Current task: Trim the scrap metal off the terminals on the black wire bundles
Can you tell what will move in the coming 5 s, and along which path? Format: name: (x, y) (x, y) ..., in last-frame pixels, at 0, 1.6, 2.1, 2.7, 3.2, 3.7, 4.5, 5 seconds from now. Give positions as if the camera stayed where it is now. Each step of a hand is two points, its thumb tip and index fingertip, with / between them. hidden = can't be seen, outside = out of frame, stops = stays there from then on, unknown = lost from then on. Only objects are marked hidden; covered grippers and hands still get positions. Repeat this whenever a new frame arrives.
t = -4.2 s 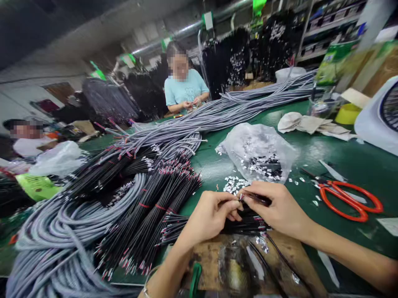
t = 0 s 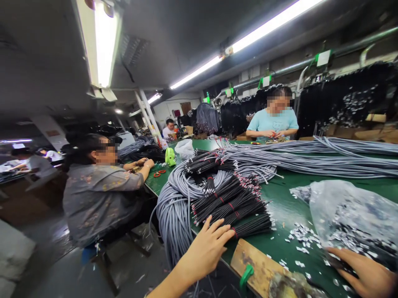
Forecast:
small dark metal snips: hidden (333, 255) (336, 257) (336, 258) (332, 257) (332, 258) (342, 249) (351, 251)
black wire bundle with metal terminals: (248, 226) (241, 228) (241, 228) (241, 228) (241, 228) (243, 224) (284, 220) (281, 229)

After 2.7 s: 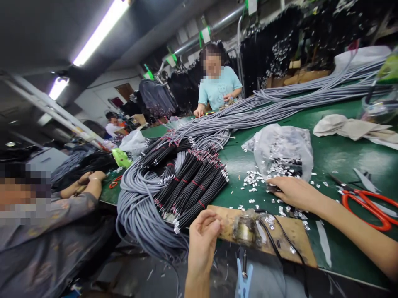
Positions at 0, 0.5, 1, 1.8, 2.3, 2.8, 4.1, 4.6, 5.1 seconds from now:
small dark metal snips: (272, 188) (271, 189) (271, 189) (273, 181) (277, 181) (282, 182) (276, 187) (273, 184) (268, 174)
black wire bundle with metal terminals: (201, 202) (201, 202) (205, 197) (233, 179) (231, 188) (234, 196) (228, 192) (226, 191) (225, 188)
left hand: (218, 223)/(215, 216) (222, 204)/(217, 194) (230, 180)/(225, 186) (251, 167)/(247, 174) (257, 175)/(255, 181) (262, 201)/(254, 200) (257, 189)/(247, 193) (259, 189)/(256, 186) (251, 181)/(250, 182)
right hand: (273, 190)/(266, 187) (273, 190)/(267, 186) (276, 190)/(267, 186) (270, 183)/(265, 182) (265, 177)/(265, 187) (268, 175)/(270, 188) (262, 186)/(257, 186) (262, 185)/(259, 189) (255, 171)/(252, 177)

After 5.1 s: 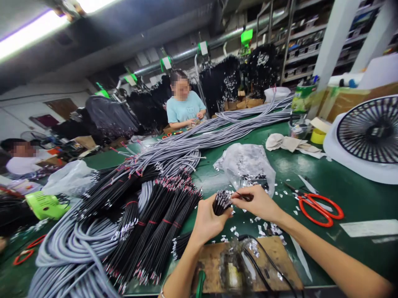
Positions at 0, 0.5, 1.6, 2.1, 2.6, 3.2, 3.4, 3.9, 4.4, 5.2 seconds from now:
small dark metal snips: (244, 197) (248, 204) (241, 209) (251, 196) (248, 202) stops
left hand: (230, 208)/(229, 209) (231, 209)/(229, 211) (235, 211)/(229, 220) (231, 204)/(228, 211) (229, 207)/(226, 210) (230, 208)/(224, 211) (231, 208)/(223, 211) (234, 214)/(229, 215) (235, 209)/(230, 211) (231, 209)/(227, 216)
right hand: (232, 197)/(229, 202) (238, 204)/(230, 203) (248, 207)/(232, 207) (240, 193)/(235, 192) (234, 201)/(230, 204) (235, 201)/(231, 204) (235, 202)/(232, 206) (238, 203)/(232, 206) (234, 204)/(233, 207) (234, 202)/(232, 206)

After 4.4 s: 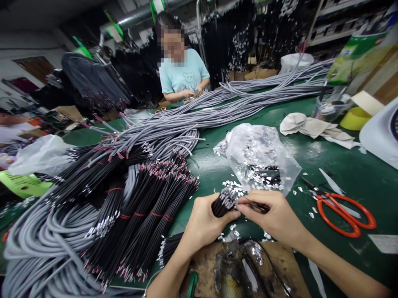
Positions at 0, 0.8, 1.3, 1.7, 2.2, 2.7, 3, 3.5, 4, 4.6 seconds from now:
small dark metal snips: (257, 206) (257, 207) (258, 206) (256, 209) (256, 208) (256, 208) (256, 205) (265, 196) (258, 206) (259, 208)
left hand: (240, 212)/(233, 211) (234, 210)/(228, 217) (236, 209)/(229, 209) (236, 208)/(229, 211) (235, 209)/(230, 210) (235, 209)/(229, 209) (236, 213)/(231, 213) (237, 211)/(230, 220) (237, 213)/(231, 212) (237, 211)/(229, 215)
right hand: (240, 205)/(238, 209) (240, 203)/(237, 207) (241, 203)/(236, 205) (241, 206)/(233, 203) (243, 205)/(234, 204) (243, 204)/(235, 203) (242, 203)/(237, 207) (246, 194)/(246, 194) (239, 205)/(234, 206) (241, 205)/(234, 206)

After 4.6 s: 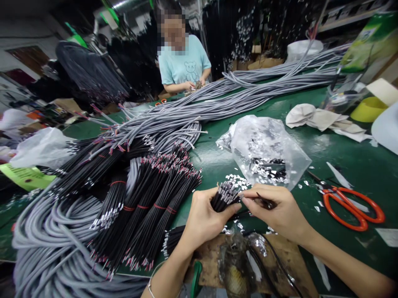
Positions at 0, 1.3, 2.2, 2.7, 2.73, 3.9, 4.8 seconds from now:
small dark metal snips: (264, 201) (258, 218) (252, 197) (263, 199) (264, 200) (267, 198) (261, 198)
left hand: (241, 204)/(233, 208) (238, 206)/(230, 213) (229, 190)/(225, 202) (239, 200)/(233, 201) (239, 201)/(233, 204) (238, 200)/(231, 202) (240, 204)/(235, 211)
right hand: (245, 198)/(238, 199) (257, 212)/(239, 207) (244, 196)/(243, 203) stops

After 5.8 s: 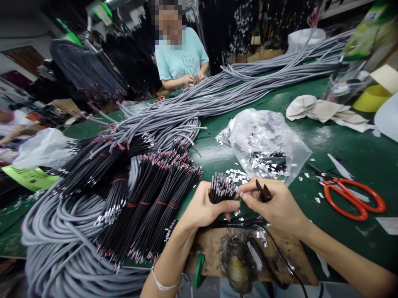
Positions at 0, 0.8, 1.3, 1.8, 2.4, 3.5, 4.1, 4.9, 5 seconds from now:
small dark metal snips: (263, 192) (253, 196) (255, 195) (257, 194) (261, 195) (255, 191) (258, 190) stops
left hand: (247, 209)/(238, 212) (229, 193)/(226, 201) (234, 193)/(228, 198) (229, 193)/(225, 195) (236, 199)/(230, 206) (233, 189)/(229, 196) (236, 192)/(230, 191) (231, 187)/(226, 188) (234, 189)/(228, 191)
right hand: (243, 191)/(238, 194) (240, 192)/(230, 194) (241, 191)/(234, 192) (240, 191)/(233, 192) (242, 194)/(235, 198) (243, 189)/(237, 186) (240, 188)/(238, 191) (242, 188)/(237, 189) (241, 188)/(236, 186)

